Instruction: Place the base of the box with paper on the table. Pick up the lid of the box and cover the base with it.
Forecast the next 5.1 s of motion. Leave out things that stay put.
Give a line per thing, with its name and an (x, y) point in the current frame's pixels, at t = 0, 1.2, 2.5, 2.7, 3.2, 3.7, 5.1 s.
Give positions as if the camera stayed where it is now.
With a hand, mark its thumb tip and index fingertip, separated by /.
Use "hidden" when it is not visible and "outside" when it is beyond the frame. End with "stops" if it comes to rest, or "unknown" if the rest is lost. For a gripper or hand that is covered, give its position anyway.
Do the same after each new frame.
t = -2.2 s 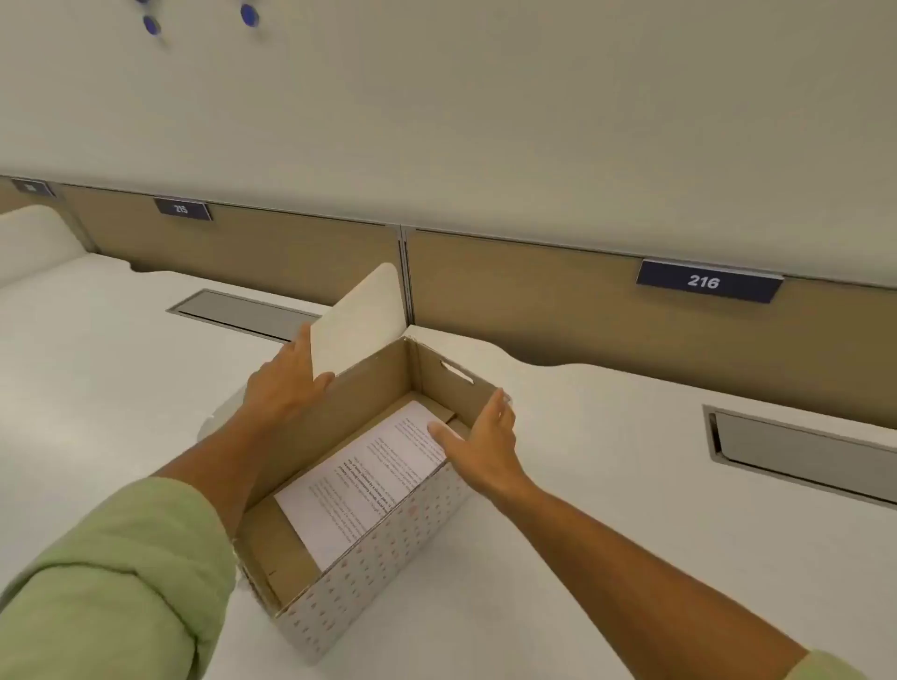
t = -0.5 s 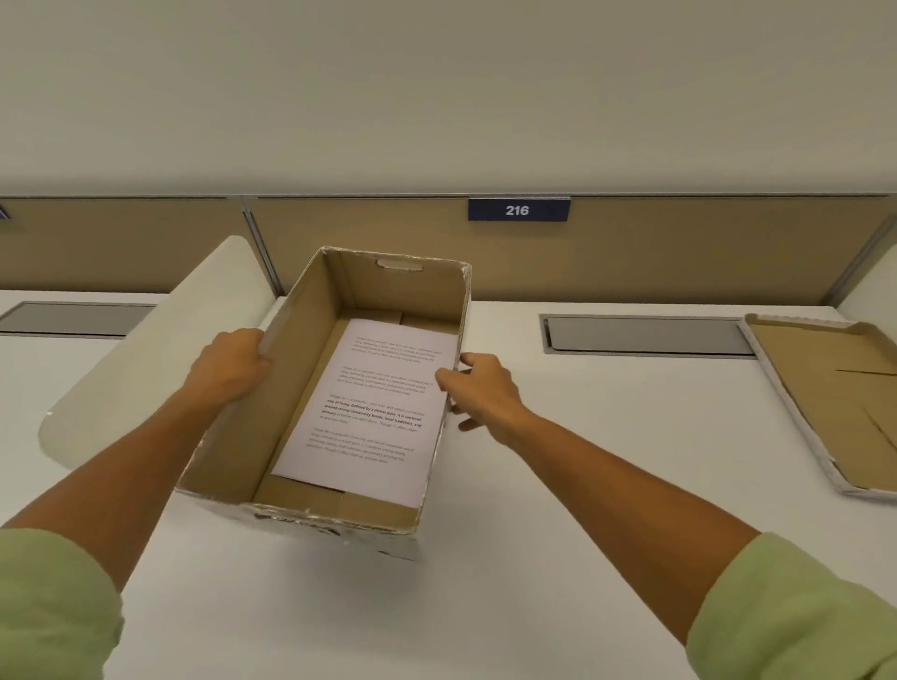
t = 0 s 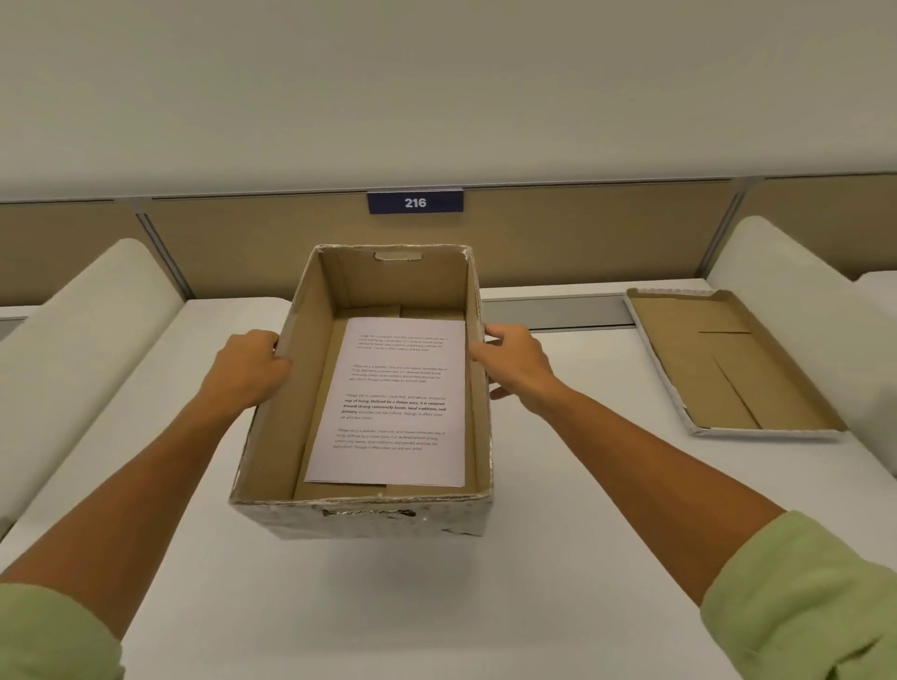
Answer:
cardboard box base with paper: (381, 393) (464, 452) (397, 429) stops
heart-patterned box lid: (726, 362) (726, 362) (726, 362) (726, 362) (726, 362) (714, 367) (700, 379)
left hand: (285, 353)/(277, 360) (385, 423)/(380, 430) (593, 394)/(568, 382) (676, 393)/(649, 370) (749, 376)/(719, 352) (714, 355)/(685, 324) (662, 363)/(663, 327)
right hand: (464, 341)/(464, 333) (550, 401)/(555, 386) (740, 419)/(730, 405) (808, 433)/(797, 413) (892, 408)/(896, 388) (815, 368)/(836, 351) (794, 379)/(784, 380)

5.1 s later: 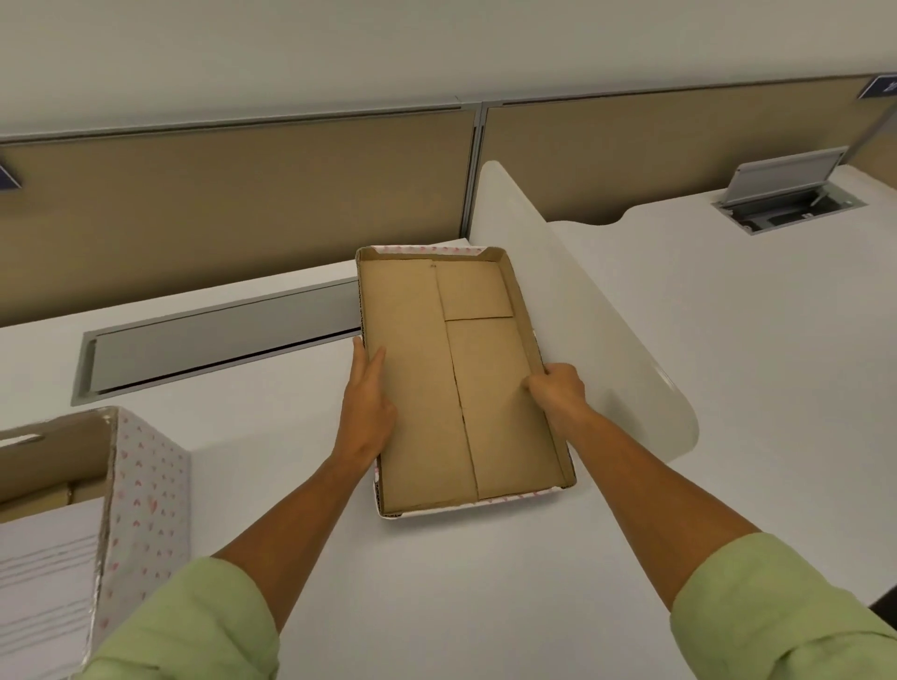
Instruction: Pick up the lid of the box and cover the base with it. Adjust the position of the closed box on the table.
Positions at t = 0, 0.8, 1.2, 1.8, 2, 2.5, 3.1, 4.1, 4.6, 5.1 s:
heart-patterned box lid: (458, 379) (532, 486) outside outside outside outside outside outside outside outside
left hand: (379, 398)/(376, 345) (505, 493)/(450, 405) outside/(717, 623) outside outside unknown
right hand: (532, 386)/(525, 385) (672, 537)/(688, 489) outside outside outside outside outside outside outside/(32, 601) outside/(58, 577)

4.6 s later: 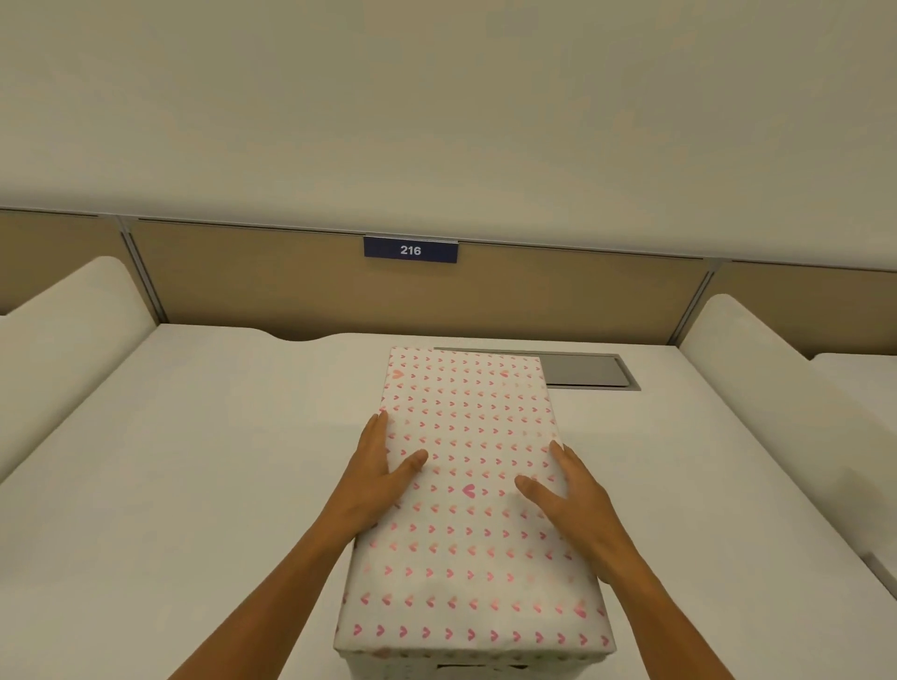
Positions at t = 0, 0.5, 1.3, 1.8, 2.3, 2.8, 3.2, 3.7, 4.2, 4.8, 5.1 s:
cardboard box base with paper: (469, 670) (469, 670) (469, 670) (469, 670) (469, 670) (469, 670) (469, 670) (469, 670) (469, 670) outside (477, 660)
heart-patterned box lid: (471, 488) (465, 485) (466, 490) (468, 506) (471, 506) (471, 504) (470, 508) (471, 510) (470, 511) (466, 509) (454, 493)
left hand: (429, 450)/(386, 409) (405, 433)/(381, 406) (416, 495)/(377, 467) (420, 535)/(366, 505) (420, 553)/(377, 517) (470, 485)/(433, 427) (466, 492)/(431, 433) (466, 492)/(431, 432) (428, 468)/(378, 441) (394, 481)/(398, 500) (383, 466)/(383, 479)
right hand: (516, 475)/(552, 439) (505, 475)/(543, 439) (520, 534)/(558, 477) (538, 559)/(574, 513) (539, 586)/(568, 526) (486, 486)/(520, 431) (488, 491)/(522, 441) (488, 492)/(522, 441) (497, 485)/(537, 438) (547, 489)/(518, 502) (530, 478)/(504, 488)

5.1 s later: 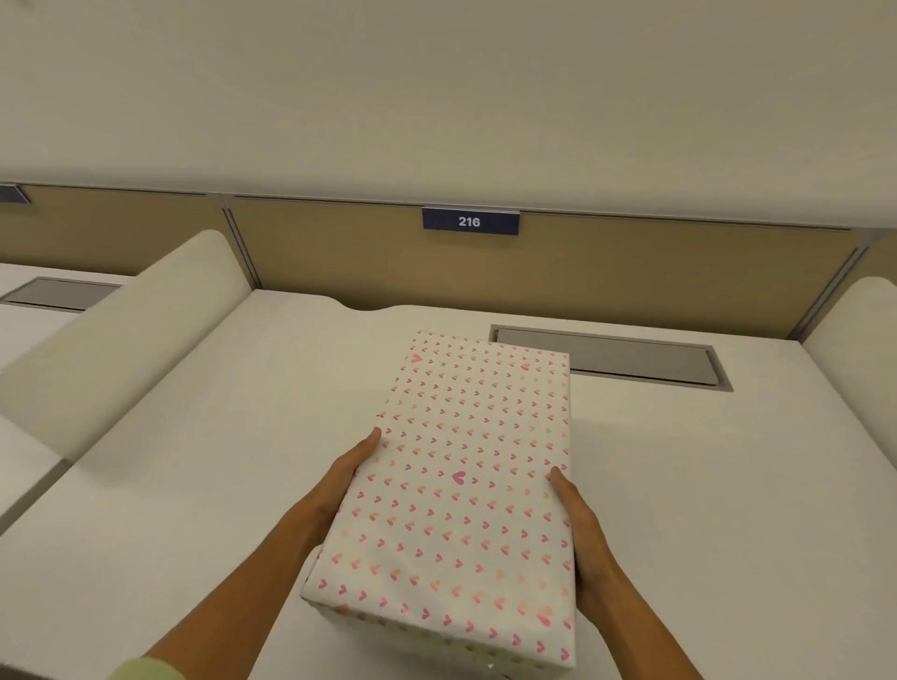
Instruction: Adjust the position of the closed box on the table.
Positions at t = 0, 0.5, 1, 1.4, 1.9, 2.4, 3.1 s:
cardboard box base with paper: (442, 648) (294, 520) (174, 405) (160, 386) (165, 380) (170, 391) (172, 389)
heart-patterned box lid: (461, 477) (354, 389) (249, 315) (222, 306) (215, 308) (215, 318) (217, 317)
left hand: (389, 440)/(401, 452) (283, 356)/(305, 373) (166, 290)/(191, 308) (161, 285)/(179, 306) (166, 289)/(176, 303) (166, 299)/(174, 313) (169, 293)/(170, 294)
right hand: (539, 475)/(520, 480) (419, 391)/(413, 402) (314, 314)/(319, 328) (271, 300)/(280, 314) (257, 297)/(273, 313) (258, 309)/(270, 323) (257, 308)/(271, 323)

